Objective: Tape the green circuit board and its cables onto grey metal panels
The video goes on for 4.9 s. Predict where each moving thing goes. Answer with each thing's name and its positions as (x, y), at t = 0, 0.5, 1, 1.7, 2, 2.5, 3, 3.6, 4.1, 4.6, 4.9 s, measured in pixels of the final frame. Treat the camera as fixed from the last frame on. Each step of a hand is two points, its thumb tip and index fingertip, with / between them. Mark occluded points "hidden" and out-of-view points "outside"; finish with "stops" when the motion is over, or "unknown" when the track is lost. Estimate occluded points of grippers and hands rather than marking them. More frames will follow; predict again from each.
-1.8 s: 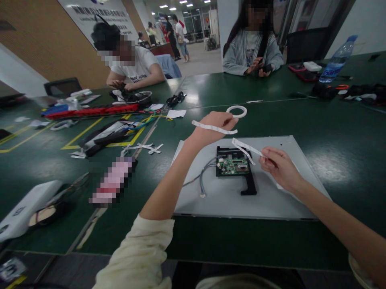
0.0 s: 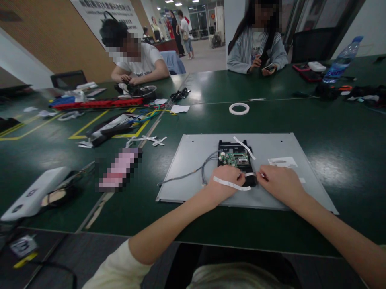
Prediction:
white tape strip: (251, 174) (250, 175) (235, 179) stops
white tape strip: (232, 185) (230, 184) (228, 184) (210, 173) (214, 174) (218, 168) (228, 153) stops
left hand: (242, 175)/(235, 181) (243, 176)/(231, 180) (235, 176)/(229, 181) (227, 155)/(223, 164) (228, 157)/(224, 164) (227, 153)/(222, 162) (230, 157)/(228, 162) (227, 149)/(225, 159) (223, 145)/(226, 156) (223, 142)/(221, 157) (221, 141)/(219, 157)
right hand: (259, 173)/(266, 179) (260, 174)/(272, 177) (272, 167)/(279, 173) (226, 174)/(230, 185) (228, 177)/(237, 187) (235, 168)/(233, 175) (242, 159)/(239, 164) (239, 165)/(234, 166) (239, 167)/(233, 166) (237, 167)/(231, 167) (236, 165)/(229, 167)

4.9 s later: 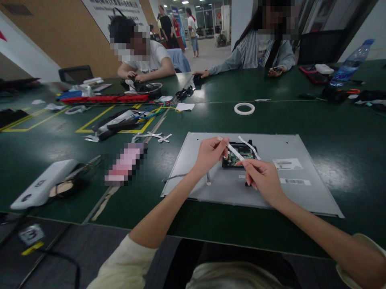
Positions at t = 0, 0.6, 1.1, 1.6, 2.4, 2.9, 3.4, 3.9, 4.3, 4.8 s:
grey metal panel: (249, 169) (249, 169) (249, 169) (249, 169) (249, 169) (249, 169) (249, 169) (249, 169) (249, 169) (257, 166)
green circuit board in black frame with cables: (238, 158) (238, 158) (238, 158) (238, 158) (238, 158) (238, 158) (238, 158) (238, 158) (238, 158) (245, 152)
white tape strip: (243, 177) (243, 177) (243, 177) (243, 177) (243, 177) (243, 177) (243, 177) (243, 177) (243, 177) (261, 171)
white tape strip: (233, 150) (233, 147) (213, 148) (214, 156) (216, 158) (217, 159) (216, 159) (216, 158) (216, 156) (224, 149)
white tape strip: (250, 146) (250, 146) (250, 146) (250, 146) (250, 146) (250, 146) (250, 146) (250, 146) (250, 146) (258, 143)
left hand: (229, 139)/(226, 155) (236, 148)/(235, 148) (215, 149)/(216, 147) (215, 159)/(217, 156) (214, 159)/(218, 158) (218, 147)/(217, 151) (218, 150)/(214, 151) (216, 146)/(210, 147) (210, 142)/(208, 146) (206, 138)/(205, 144)
right hand: (243, 163)/(236, 165) (245, 163)/(238, 161) (244, 170)/(236, 161) (224, 192)/(217, 176) (219, 196)/(214, 176) (219, 197)/(214, 177) (219, 197)/(214, 178) (220, 196)/(214, 180) (221, 206)/(209, 191) (223, 190)/(213, 174)

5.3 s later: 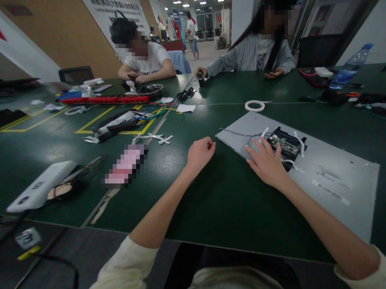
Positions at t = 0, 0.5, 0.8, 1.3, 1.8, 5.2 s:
grey metal panel: (297, 161) (313, 163) (336, 163) (362, 162) (351, 146) (348, 150)
green circuit board in black frame with cables: (286, 146) (301, 148) (324, 150) (361, 154) (362, 150) hidden
white tape strip: (293, 164) (303, 165) (322, 170) (357, 174) hidden hidden
white tape strip: (264, 134) (278, 133) (303, 131) (343, 134) hidden hidden
white tape strip: (301, 142) (316, 145) (342, 149) hidden hidden hidden
left hand: (214, 144)/(211, 149) (217, 149)/(214, 153) (219, 151)/(216, 155) (219, 152)/(216, 156) (220, 152)/(217, 157) (222, 154)/(218, 158)
right hand: (250, 160)/(246, 149) (260, 154)/(258, 144) (277, 148)/(277, 140) (308, 141)/(308, 137) (320, 139)/(322, 137) unknown

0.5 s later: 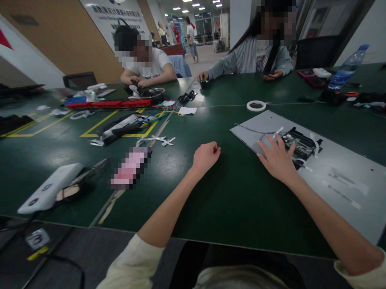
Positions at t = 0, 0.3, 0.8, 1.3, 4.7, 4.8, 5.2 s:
grey metal panel: (312, 161) (334, 160) (361, 159) (349, 143) (339, 146) stops
green circuit board in black frame with cables: (301, 147) (323, 149) (360, 151) (362, 148) hidden (346, 121) (295, 140)
white tape strip: (303, 164) (322, 168) (358, 171) hidden hidden (335, 140) (303, 157)
white tape strip: (278, 132) (302, 131) (343, 133) hidden hidden (328, 103) (271, 132)
white tape strip: (316, 144) (341, 147) hidden hidden hidden hidden hidden
right hand: (261, 154)/(259, 144) (277, 147)/(277, 140) (308, 140)/(308, 136) (320, 138)/(321, 136) unknown

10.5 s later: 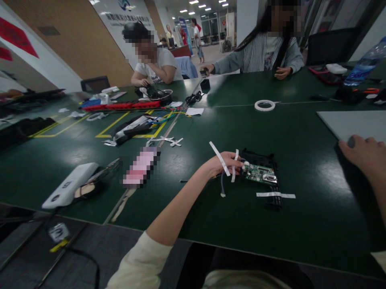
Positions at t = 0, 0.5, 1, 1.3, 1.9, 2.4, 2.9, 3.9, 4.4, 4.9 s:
grey metal panel: (364, 149) (375, 152) (365, 156) (357, 157) (344, 158) (330, 161) (327, 162) (327, 162) (322, 165) (318, 167)
green circuit board in black frame with cables: (260, 173) (258, 171) (259, 170) (258, 168) (254, 165) (255, 168) (256, 168) (255, 170) (255, 170) (255, 164)
white tape strip: (276, 194) (275, 192) (276, 192) (280, 191) (277, 191) (277, 193) (273, 192) (358, 140) (365, 141) (372, 142)
white tape strip: (235, 165) (234, 161) (235, 159) (234, 157) (231, 156) (231, 157) (231, 158) (231, 159) (232, 160) (230, 153)
left hand: (245, 167)/(245, 163) (247, 167)/(245, 162) (247, 165)/(245, 159) (245, 164)/(243, 157) (242, 162)/(239, 155) (243, 163)/(240, 156) (243, 163)/(241, 156) (243, 166)/(242, 159) (244, 166)/(242, 159) (242, 160)/(242, 153)
right hand: (342, 142)/(353, 140) (338, 143)/(346, 138) (324, 149)/(329, 140) (314, 153)/(315, 142) (298, 162)/(296, 148) (289, 175)/(277, 165) (284, 199)/(278, 195) (360, 149)/(362, 148) unknown

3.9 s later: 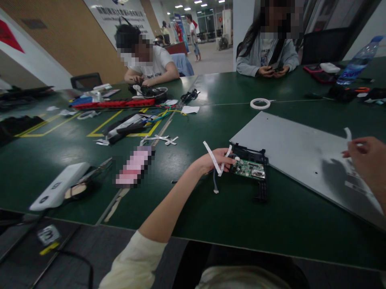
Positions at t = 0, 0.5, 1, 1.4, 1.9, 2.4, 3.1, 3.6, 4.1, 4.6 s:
grey metal panel: (318, 160) (314, 162) (311, 165) (289, 179) (281, 184) (264, 182) (258, 168) stops
green circuit board in black frame with cables: (249, 169) (250, 168) (249, 162) (247, 162) (247, 162) (252, 165) (249, 151) (250, 156) stops
white tape strip: (349, 138) (355, 139) (362, 140) (322, 140) (314, 140) (298, 142) (297, 137) stops
white tape strip: (226, 158) (226, 158) (225, 152) (224, 152) (225, 152) (229, 154) (232, 138) (230, 144) stops
white tape strip: (212, 157) (213, 157) (209, 154) (209, 154) (211, 155) (216, 157) (218, 142) (217, 148) (218, 151) (212, 149)
left hand: (237, 164)/(237, 157) (238, 164)/(237, 158) (236, 159)/(236, 152) (236, 158)/(235, 152) (236, 158)/(237, 152) (242, 163)/(242, 157) (240, 148)/(239, 145) (240, 153)/(238, 141) (239, 155)/(232, 130) (231, 148)/(232, 147)

